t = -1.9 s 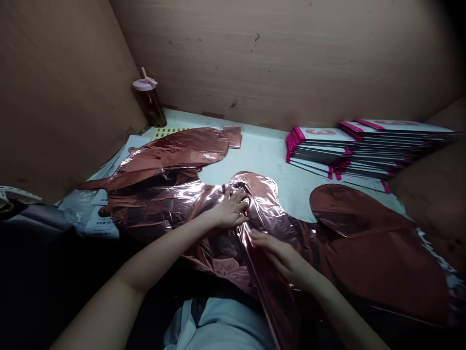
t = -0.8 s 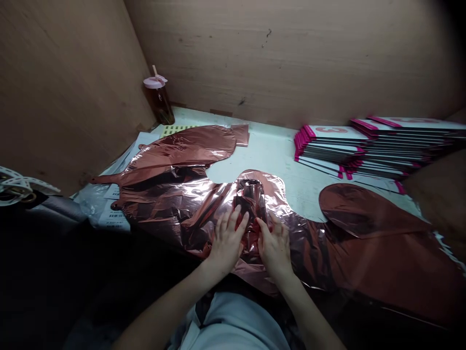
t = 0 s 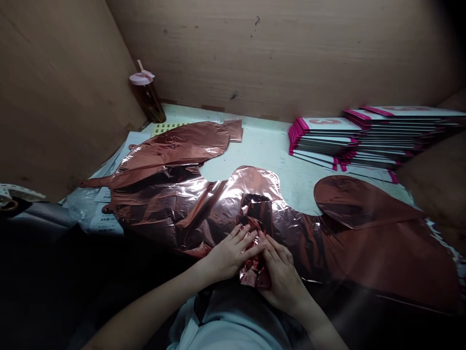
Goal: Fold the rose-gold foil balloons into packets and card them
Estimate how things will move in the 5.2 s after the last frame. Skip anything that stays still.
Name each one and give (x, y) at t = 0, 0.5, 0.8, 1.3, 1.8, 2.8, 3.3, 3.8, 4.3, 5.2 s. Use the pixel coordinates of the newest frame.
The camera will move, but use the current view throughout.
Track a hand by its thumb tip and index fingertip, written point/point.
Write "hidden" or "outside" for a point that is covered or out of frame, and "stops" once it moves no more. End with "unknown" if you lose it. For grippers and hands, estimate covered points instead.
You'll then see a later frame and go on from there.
rose-gold foil balloon: (254, 243) (256, 240) (252, 226) (246, 252) (248, 220) (239, 244) (238, 213) (234, 210) (229, 212) (229, 201)
left hand: (244, 256)/(263, 244) (243, 255)/(255, 248) (222, 244)/(236, 221) (237, 255)/(247, 250) (234, 234)/(228, 212) (223, 268)/(239, 241) (225, 223)/(222, 213) (227, 221)/(226, 211) (222, 220)/(228, 207) (212, 210)/(218, 194)
right hand: (258, 276)/(259, 242) (254, 286)/(262, 240) (249, 259)/(253, 240) (261, 264)/(250, 256) (263, 232)/(265, 227) (254, 278)/(246, 240) (252, 217)/(251, 223) (233, 213)/(228, 196) (228, 219)/(225, 198) (241, 206)/(240, 188)

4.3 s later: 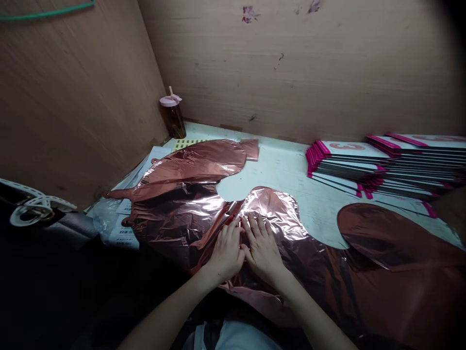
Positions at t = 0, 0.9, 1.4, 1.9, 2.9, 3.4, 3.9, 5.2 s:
rose-gold foil balloon: (246, 235) (246, 222) (268, 152) stops
rose-gold foil balloon: (288, 243) (288, 243) (288, 243) (237, 226) (225, 242) (243, 239) (258, 251) (271, 237)
left hand: (239, 244)/(246, 230) (229, 232)/(236, 215) unknown
right hand: (244, 243)/(242, 219) (257, 229)/(257, 209) (258, 155)/(261, 149) (252, 226)/(249, 213) (225, 185)/(225, 186) (313, 204)/(291, 198) outside/(456, 311) (338, 265)/(334, 246)

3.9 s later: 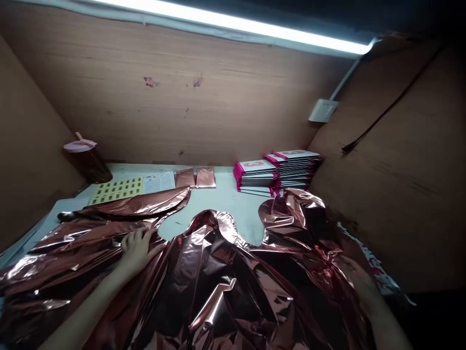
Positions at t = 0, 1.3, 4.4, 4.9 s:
rose-gold foil balloon: (211, 282) (219, 261) (208, 262) (205, 260)
left hand: (157, 241)/(153, 230) (223, 316)/(195, 269) (127, 210)/(119, 214) (134, 201)/(129, 207)
right hand: (339, 260)/(335, 260) (259, 263)/(255, 247) (281, 227)/(282, 226) (292, 223)/(291, 230)

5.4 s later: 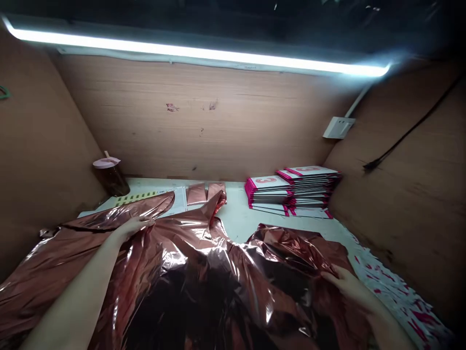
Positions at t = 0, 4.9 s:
rose-gold foil balloon: (215, 282) (208, 291)
right hand: (315, 267)/(314, 265) (246, 304)/(225, 296)

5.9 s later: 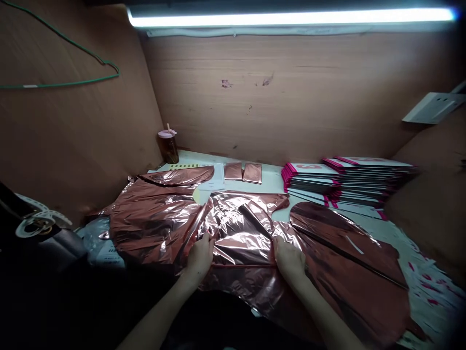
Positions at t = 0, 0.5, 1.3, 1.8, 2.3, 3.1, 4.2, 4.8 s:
rose-gold foil balloon: (242, 231) (246, 234) (247, 245) (251, 248) (255, 243) (253, 254) (240, 271) (242, 276)
left hand: (211, 240)/(211, 243) (264, 275)/(265, 249) (208, 255)/(212, 262) (226, 244)/(226, 235) (245, 255)/(247, 237) (240, 267)/(234, 268) (240, 236)/(249, 230) (228, 292)/(237, 282)
right hand: (276, 240)/(276, 246) (271, 250)/(269, 240) (288, 275)/(286, 274) (278, 250)/(277, 251) (259, 261)/(253, 242) (255, 254)/(247, 251) (253, 285)/(245, 258) (257, 298)/(244, 289)

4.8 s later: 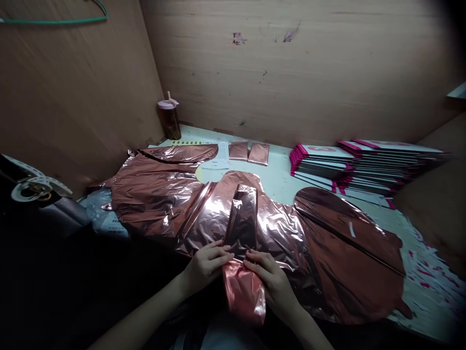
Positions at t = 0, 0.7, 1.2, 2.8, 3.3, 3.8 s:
rose-gold foil balloon: (242, 251) (246, 229) (250, 246) (275, 189) (275, 163) (278, 159)
left hand: (228, 264)/(237, 256) (238, 252)/(244, 225) (233, 254)/(237, 254) (192, 218)/(182, 202) unknown
right hand: (256, 270)/(244, 263) (255, 243)/(248, 223) (265, 264)/(257, 258) (274, 190)/(274, 181) (268, 165)/(271, 159) (269, 162)/(272, 154)

